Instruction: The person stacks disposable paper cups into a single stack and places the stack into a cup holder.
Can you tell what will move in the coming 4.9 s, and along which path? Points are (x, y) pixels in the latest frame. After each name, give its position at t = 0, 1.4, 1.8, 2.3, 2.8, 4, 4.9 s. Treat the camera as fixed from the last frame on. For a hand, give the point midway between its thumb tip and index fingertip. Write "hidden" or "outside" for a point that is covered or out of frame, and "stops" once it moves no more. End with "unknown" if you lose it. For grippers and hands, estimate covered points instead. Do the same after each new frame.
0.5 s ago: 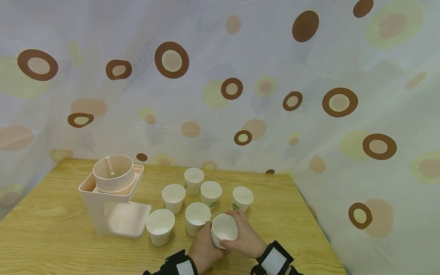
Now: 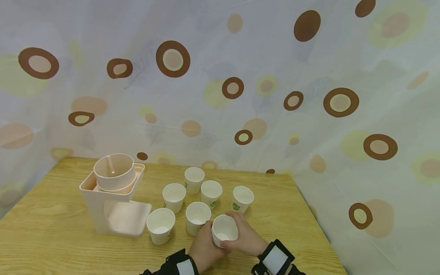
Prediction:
stack of white paper cups: (220, 240) (225, 232) (225, 233) (225, 232) (225, 232) (222, 238) (221, 241)
white paper cup: (242, 199) (248, 205) (255, 212) (259, 217) (256, 215) (234, 216) (228, 221)
right hand: (228, 222) (254, 197) (260, 204) (262, 207) (259, 205) (238, 207) (231, 213)

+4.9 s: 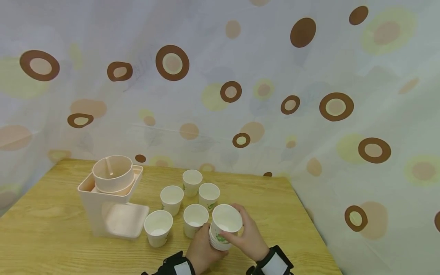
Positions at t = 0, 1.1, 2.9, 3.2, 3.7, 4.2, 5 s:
white paper cup: (158, 228) (158, 228) (158, 228) (162, 226) (159, 227) (180, 222) (216, 211)
left hand: (227, 235) (227, 235) (202, 227) (174, 218) (167, 220) (188, 213) (223, 201)
right hand: (228, 214) (228, 219) (226, 228) stops

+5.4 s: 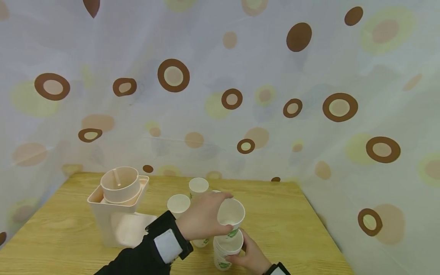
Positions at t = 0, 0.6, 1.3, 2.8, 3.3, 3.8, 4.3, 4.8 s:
white paper cup: (230, 216) (233, 227) (234, 229) (234, 238) (233, 240) hidden hidden hidden
white paper cup: (201, 242) (201, 242) (201, 242) (201, 242) (201, 242) (201, 242) (209, 227) (206, 227)
left hand: (237, 208) (241, 219) (241, 222) (239, 234) (238, 235) (231, 222) (213, 220) (211, 220)

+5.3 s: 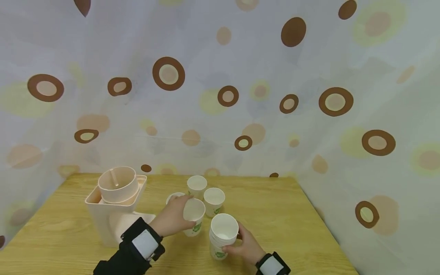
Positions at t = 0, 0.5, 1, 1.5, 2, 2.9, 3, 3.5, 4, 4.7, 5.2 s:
stack of white paper cups: (223, 236) (217, 232) (215, 233) (214, 238) (215, 240) (214, 241) (214, 241) (214, 240) (214, 240) (215, 239) (215, 237)
white paper cup: (194, 215) (201, 200) (214, 195) (220, 205) (218, 208) (219, 215) (219, 216) (218, 217) (217, 217) stops
left hand: (201, 207) (209, 194) (221, 191) (225, 200) (225, 204) (226, 210) (225, 210) (225, 213) (224, 214) stops
right hand: (228, 228) (224, 225) stops

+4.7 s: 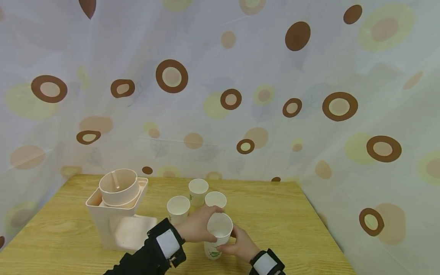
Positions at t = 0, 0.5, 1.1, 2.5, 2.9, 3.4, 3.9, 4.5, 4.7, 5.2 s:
stack of white paper cups: (216, 244) (216, 242) (216, 235) hidden (217, 235) (216, 235) (216, 235) (216, 237) (216, 239) (215, 243)
white paper cup: (178, 209) (178, 209) (178, 209) (177, 212) (178, 214) (180, 213) (190, 209) (218, 209) (225, 212) (227, 218)
left hand: (226, 222) (226, 222) (201, 197) (183, 202) (182, 202) (187, 202) (196, 197) (218, 194) (223, 198) (225, 206)

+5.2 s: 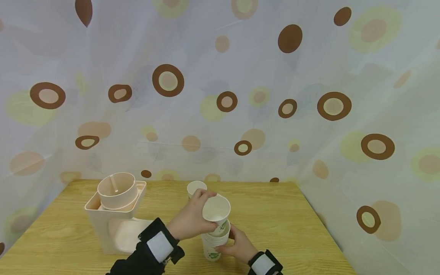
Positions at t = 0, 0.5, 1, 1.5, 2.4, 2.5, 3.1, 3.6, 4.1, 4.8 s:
stack of white paper cups: (214, 244) (214, 246) (214, 248) (214, 247) (215, 245) (215, 245) (216, 241) (216, 236) (209, 234) (208, 232)
white paper cup: (217, 213) (218, 217) (219, 220) (218, 218) (218, 224) (218, 225) (218, 225) hidden hidden hidden
left hand: (222, 207) (225, 209) (224, 210) (223, 210) (223, 218) (223, 218) (223, 218) (221, 224) (216, 225) (215, 223)
right hand: (220, 231) (221, 231) (221, 230) (221, 231) (222, 232) (222, 232) (222, 232) (221, 231) (232, 217) (222, 200)

